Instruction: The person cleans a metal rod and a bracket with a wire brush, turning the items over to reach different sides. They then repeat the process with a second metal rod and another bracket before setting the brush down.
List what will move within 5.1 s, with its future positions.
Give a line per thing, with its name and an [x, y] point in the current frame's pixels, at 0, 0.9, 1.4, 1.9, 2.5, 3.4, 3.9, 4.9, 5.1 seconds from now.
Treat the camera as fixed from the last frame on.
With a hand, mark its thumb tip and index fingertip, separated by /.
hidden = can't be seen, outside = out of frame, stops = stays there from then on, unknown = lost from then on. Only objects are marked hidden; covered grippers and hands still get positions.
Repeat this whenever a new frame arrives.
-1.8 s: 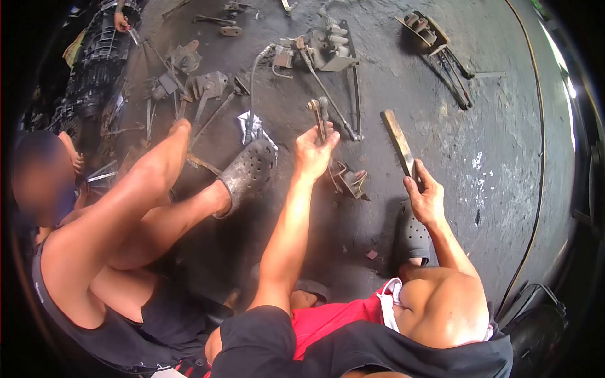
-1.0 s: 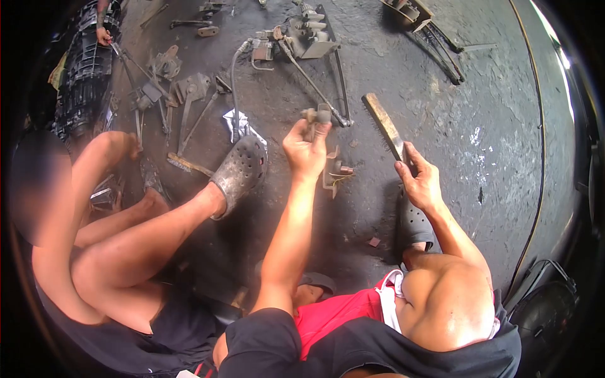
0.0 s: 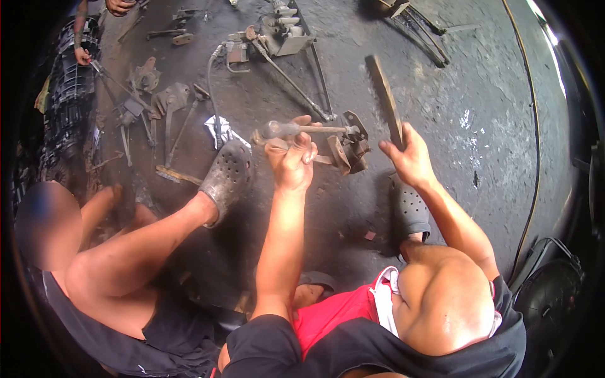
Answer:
wooden-handled wire brush: [387, 100] [385, 94] [416, 87] [402, 112] [371, 96] [412, 106] [452, 76] [382, 131] [393, 139]
metal linkage rod with bracket: [320, 142] [326, 141] [326, 127] [334, 130] [326, 138] [327, 103] [374, 121] [398, 124] [404, 121]
left hand: [291, 129]/[305, 116] [338, 127]/[319, 113] [316, 111]/[282, 98] [320, 122]/[301, 102] [312, 126]/[321, 126] [286, 108]/[286, 108] [308, 143]/[309, 141] [357, 150]/[349, 159] [361, 144]/[354, 155]
right hand: [380, 141]/[392, 128] [383, 134]/[384, 120] [397, 131]/[402, 121] [385, 143]/[391, 137] [378, 132]/[384, 122] [408, 150]/[403, 132] [455, 110]/[455, 104] [400, 163]/[403, 143] [407, 164]/[410, 143]

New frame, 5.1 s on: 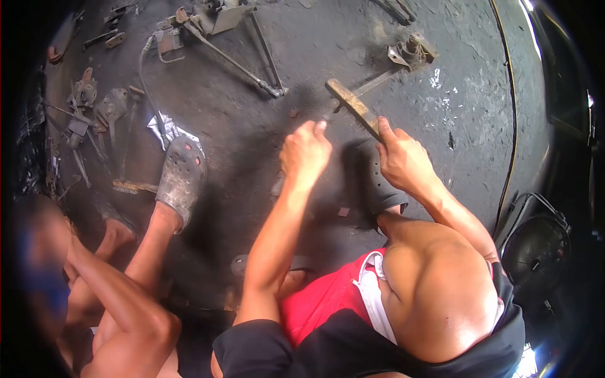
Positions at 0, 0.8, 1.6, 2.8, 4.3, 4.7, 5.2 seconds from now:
wooden-handled wire brush: [356, 109] [339, 89] [336, 90] [331, 74] [378, 88] [335, 76] [338, 83]
metal linkage rod with bracket: [367, 87] [354, 77] [359, 77] [356, 74] [340, 77] [358, 81] [362, 83]
left hand: [319, 118]/[313, 131] [313, 108]/[316, 123] [319, 112]/[328, 128] [316, 96]/[327, 111] [309, 95]/[315, 114] [318, 101]/[324, 120] [314, 99]/[311, 108]
right hand: [375, 135]/[377, 111] [362, 121]/[367, 98] [368, 120]/[370, 95] [350, 114]/[353, 85] [386, 125]/[394, 104] [355, 120]/[359, 94] [352, 116]/[357, 92]

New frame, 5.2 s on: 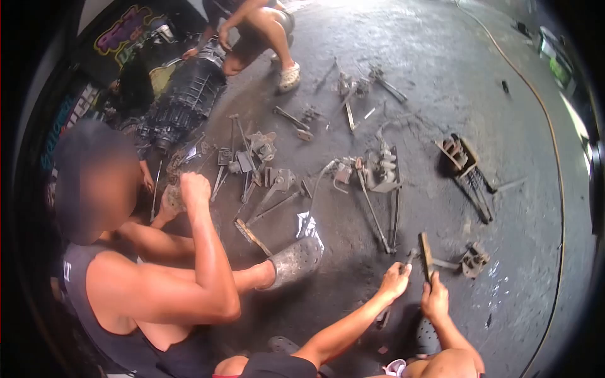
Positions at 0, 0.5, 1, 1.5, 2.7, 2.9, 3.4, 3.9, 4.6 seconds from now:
wooden-handled wire brush: [426, 258] [420, 270] [419, 271] [423, 275] [444, 287] [429, 287] [440, 299] [436, 289] [407, 299]
metal linkage rod with bracket: [440, 263] [435, 267] [434, 267] [438, 268] [422, 274] [435, 274] [408, 281] [406, 281] [417, 280]
left hand: [409, 263]/[404, 268] [407, 267]/[400, 254] [402, 268]/[398, 256] [399, 274]/[398, 262] [405, 278]/[400, 269] [404, 280]/[402, 272] [387, 285]/[382, 276] stops
right hand: [425, 282]/[434, 267] [419, 296]/[430, 279] [419, 295]/[430, 280] [423, 298]/[430, 279] [432, 311]/[448, 298] [425, 314]/[440, 300] [433, 322]/[446, 311] [429, 315]/[438, 304] [416, 321]/[425, 309]

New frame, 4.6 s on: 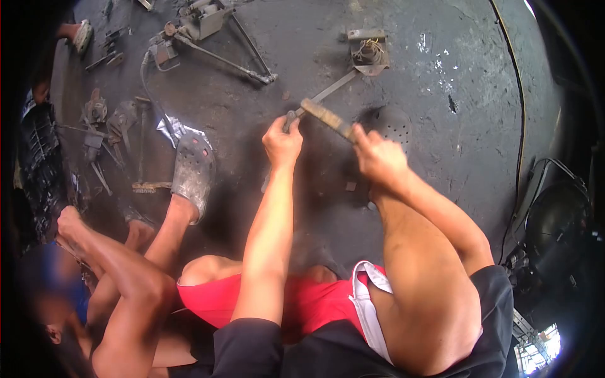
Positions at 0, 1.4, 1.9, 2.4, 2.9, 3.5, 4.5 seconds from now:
wooden-handled wire brush: [330, 120] [332, 113] [319, 119] [309, 114] [323, 125] [337, 127] [310, 115]
left hand: [297, 116]/[289, 113] [291, 121]/[286, 120] [293, 123]/[292, 125] [294, 123]/[289, 119] stops
right hand: [361, 140]/[362, 119] [357, 140]/[357, 117] [347, 144]/[344, 120] [339, 141]/[337, 118] [344, 151]/[342, 126] [362, 153]/[360, 128] [330, 130]/[333, 123]

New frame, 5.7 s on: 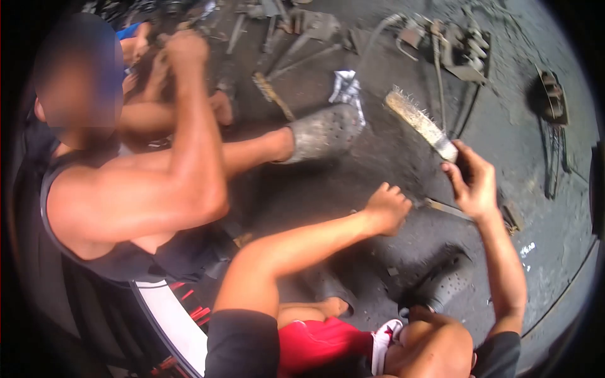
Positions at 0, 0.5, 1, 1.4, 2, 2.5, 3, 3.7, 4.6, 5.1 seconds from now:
wooden-handled wire brush: [423, 126] [461, 146] [453, 186] [445, 184] [439, 187] [437, 182] [441, 188] [438, 185] stops
metal linkage rod with bracket: [444, 209] [437, 210] [439, 209] [434, 212] [431, 215] [435, 215] [439, 213] [438, 202] stops
left hand: [400, 219]/[399, 205] [364, 232]/[369, 206] [352, 228]/[352, 204] [351, 212]/[352, 199] [356, 197]/[346, 178] [367, 196]/[347, 181] [358, 205]/[348, 174] [361, 213]/[350, 196] [365, 191]/[347, 165] [344, 193]/[346, 174]
right hand: [444, 163]/[452, 143] [492, 156]/[498, 148] [465, 207]/[475, 204] [460, 207]/[467, 196] [455, 209]/[464, 203] [453, 206]/[462, 200] [457, 209]/[464, 206] [455, 207]/[462, 202] stops

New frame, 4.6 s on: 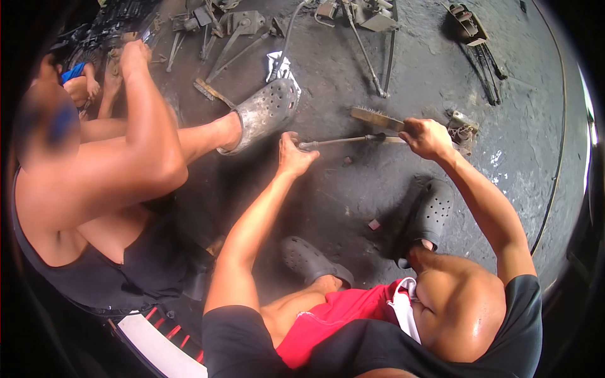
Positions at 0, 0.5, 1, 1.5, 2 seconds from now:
wooden-handled wire brush: [380, 120] [381, 119] [380, 120] [383, 121] [290, 41]
left hand: [317, 150]/[294, 132] [298, 157]/[295, 140] [300, 158]/[295, 135] [300, 157]/[302, 132] [298, 156]/[307, 144]
right hand: [402, 132]/[408, 128] [402, 132]/[408, 128] [401, 132]/[405, 127] [407, 131]/[403, 121] [334, 29]/[342, 22]

